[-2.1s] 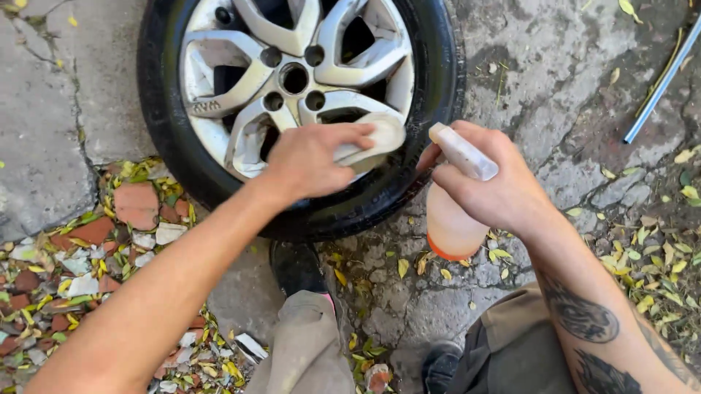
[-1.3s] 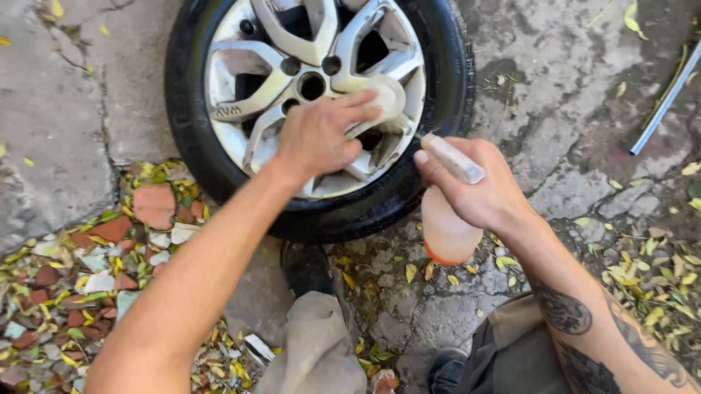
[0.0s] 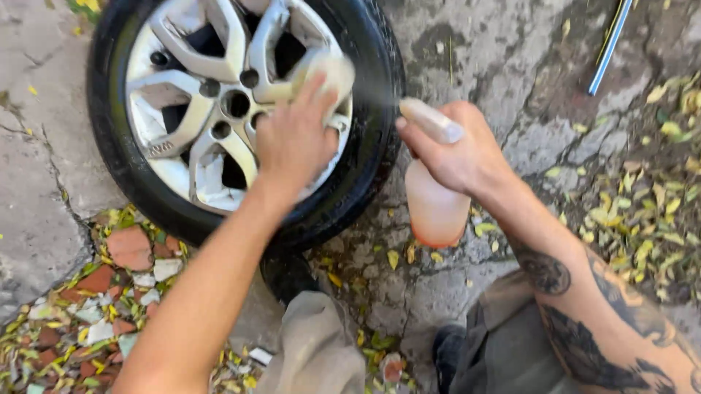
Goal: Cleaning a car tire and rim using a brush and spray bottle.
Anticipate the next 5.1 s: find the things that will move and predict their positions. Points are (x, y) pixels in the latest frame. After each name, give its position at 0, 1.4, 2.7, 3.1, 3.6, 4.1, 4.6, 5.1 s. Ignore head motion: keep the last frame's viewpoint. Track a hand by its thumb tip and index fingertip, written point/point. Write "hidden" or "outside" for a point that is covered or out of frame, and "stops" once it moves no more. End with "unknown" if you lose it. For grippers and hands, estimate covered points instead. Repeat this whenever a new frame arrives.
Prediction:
white scrub brush: (321, 85) (301, 110) (219, 99) (219, 98) (255, 27) (265, 15) (270, 50) (263, 57)
translucent spray bottle with orange base: (436, 184) (441, 163) (362, 121) (356, 50) (383, 29) (400, 7) (404, 63) (428, 66)
left hand: (313, 122)/(330, 86) (295, 151)/(315, 116) (228, 145)/(229, 104) (234, 140)/(227, 91) (288, 47)/outside (273, 54)/(282, 9) (264, 80)/(281, 52) (267, 82)/(276, 44)
right hand: (403, 128)/(415, 156) (429, 119)/(419, 116) (331, 71)/(346, 99) (309, 22)/(340, 28) (355, 17)/(369, 25) (379, 2)/(370, 14) (396, 63)/(386, 65) (422, 68)/(409, 69)

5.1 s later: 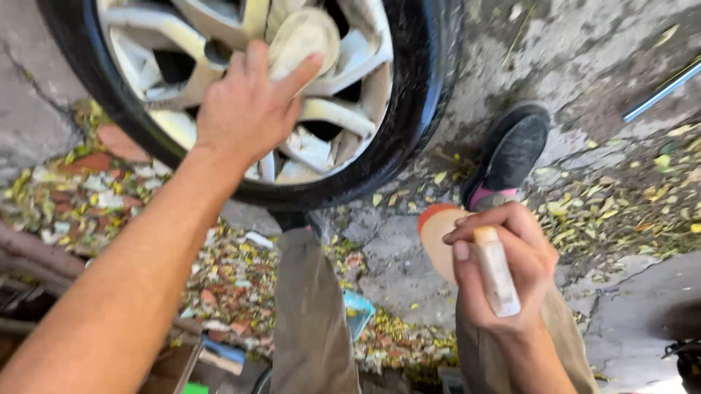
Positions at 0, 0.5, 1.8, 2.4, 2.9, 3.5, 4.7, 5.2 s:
white scrub brush: (298, 53) hidden (333, 26) (267, 103) (264, 92) (263, 92) (284, 103) (274, 127)
translucent spray bottle with orange base: (462, 252) (453, 237) (467, 216) (436, 227) (420, 237) (417, 234) (399, 228) (397, 227)
right hand: (457, 247)/(448, 241) (453, 239)/(441, 229) (477, 214)/(465, 205) (437, 226)/(425, 219) (420, 237)/(409, 233) (413, 235)/(403, 230) (401, 225)/(393, 221) (397, 223)/(394, 216)

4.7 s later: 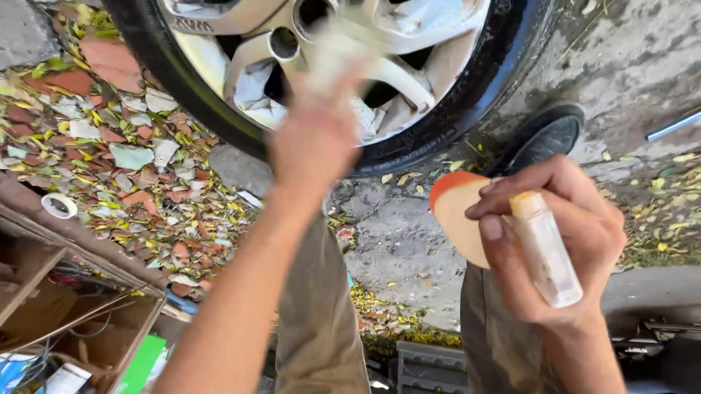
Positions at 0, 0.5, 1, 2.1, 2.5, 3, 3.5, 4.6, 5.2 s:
white scrub brush: (337, 60) (321, 86) (305, 110) (254, 146) (207, 117) (153, 79) (254, 56) (205, 64) (254, 68)
translucent spray bottle with orange base: (487, 224) (480, 223) (461, 222) (417, 179) (418, 184) (397, 187) (376, 191) (389, 189) (398, 179)
left hand: (348, 109)/(358, 56) (308, 20)/outside (325, 144)/(311, 100) (286, 173)/(229, 139) (226, 146)/(219, 117) (197, 104)/(186, 81) (225, 94)/(245, 69) (212, 93)/(204, 52) (261, 109)/(247, 67)
right hand: (492, 222)/(479, 216) (483, 219)/(477, 211) (446, 220)/(438, 214) (385, 162)/(423, 176) (389, 159)/(435, 177) (371, 168)/(389, 175) (338, 164)/(365, 177) (346, 165)/(357, 171) (356, 153)/(366, 152)

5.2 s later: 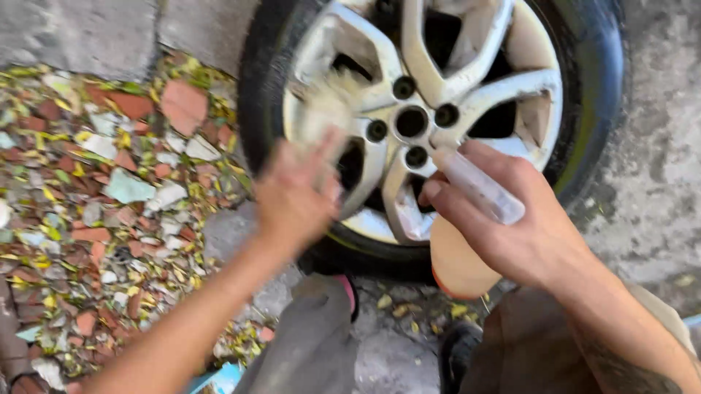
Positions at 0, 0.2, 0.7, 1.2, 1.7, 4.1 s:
white scrub brush: (323, 123) (259, 90) (371, 121) (309, 48) (359, 78) hidden
translucent spray bottle with orange base: (466, 235) (446, 232) (466, 230) (475, 224) (485, 220) (501, 240)
left hand: (308, 159)/(319, 118) (280, 132)/(278, 93) (345, 154)/(358, 118) (308, 102)/(326, 86) (346, 113)/(366, 66) unknown
right hand: (430, 194)/(432, 203) (414, 202)/(415, 210) (442, 194)/(438, 195) (455, 169)/(448, 175) (476, 163)/(469, 170) (490, 163)/(506, 205)

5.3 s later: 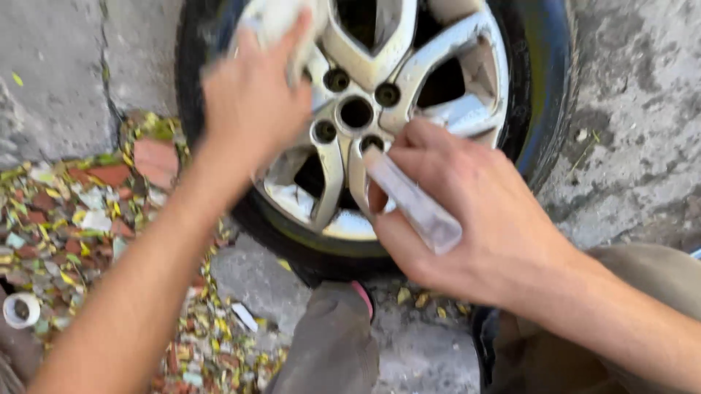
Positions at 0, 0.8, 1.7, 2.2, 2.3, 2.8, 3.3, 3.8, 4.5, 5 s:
white scrub brush: (285, 27) (250, 24) (275, 27) (333, 100) (315, 25) (328, 5) (307, 26) outside outside (330, 40)
translucent spray bottle with orange base: (414, 208) (413, 206) (437, 209) (403, 218) (405, 209) (404, 239) (462, 258) (447, 264) (455, 271) (471, 270)
left hand: (283, 55)/(274, 26) (249, 69)/(257, 21) (272, 68)/(274, 8) (326, 135)/(351, 75) (323, 85)/(346, 36) (321, 50)/(315, 18) (289, 67)/(317, 16) (302, 56)/outside (289, 0)/outside (318, 77)/(342, 5)
right hand: (390, 210)/(390, 215) (399, 222)/(385, 217) (418, 225)/(400, 214) (393, 235)/(386, 212) (391, 224)/(383, 205) (395, 256)/(404, 237) (389, 282)/(396, 257) (363, 316)/(364, 286) (360, 335)/(364, 296) (374, 321)/(379, 285)

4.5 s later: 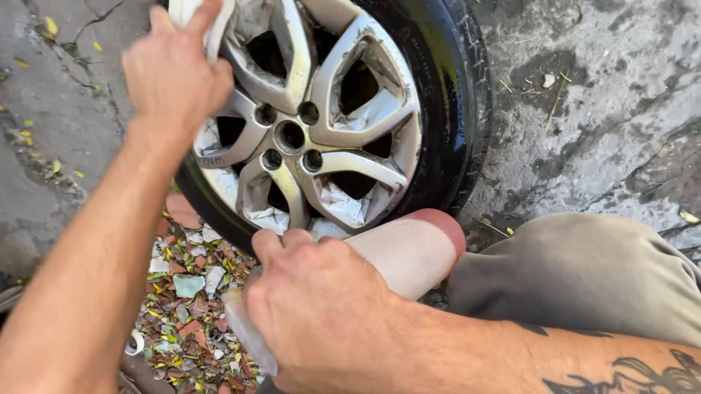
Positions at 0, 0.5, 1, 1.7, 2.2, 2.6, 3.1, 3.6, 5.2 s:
white scrub brush: (203, 20) (257, 82) (231, 42) (228, 58) (227, 70) (257, 70) (195, 156) (243, 91) hidden
translucent spray bottle with orange base: (378, 266) (390, 263) (391, 263) (387, 270) (360, 272) (293, 275) (241, 250) (219, 244) (232, 193)
left hand: (215, 63)/(223, 8) (257, 116)/(258, 50) (212, 75)/(242, 23) unknown
right hand: (284, 336)/(291, 303) (289, 324)/(298, 292) (295, 339)/(297, 302) (307, 342)/(304, 302) (268, 348)/(274, 313) (254, 306)/(255, 277) (167, 290)/(176, 209) (258, 133)/(245, 112) unknown

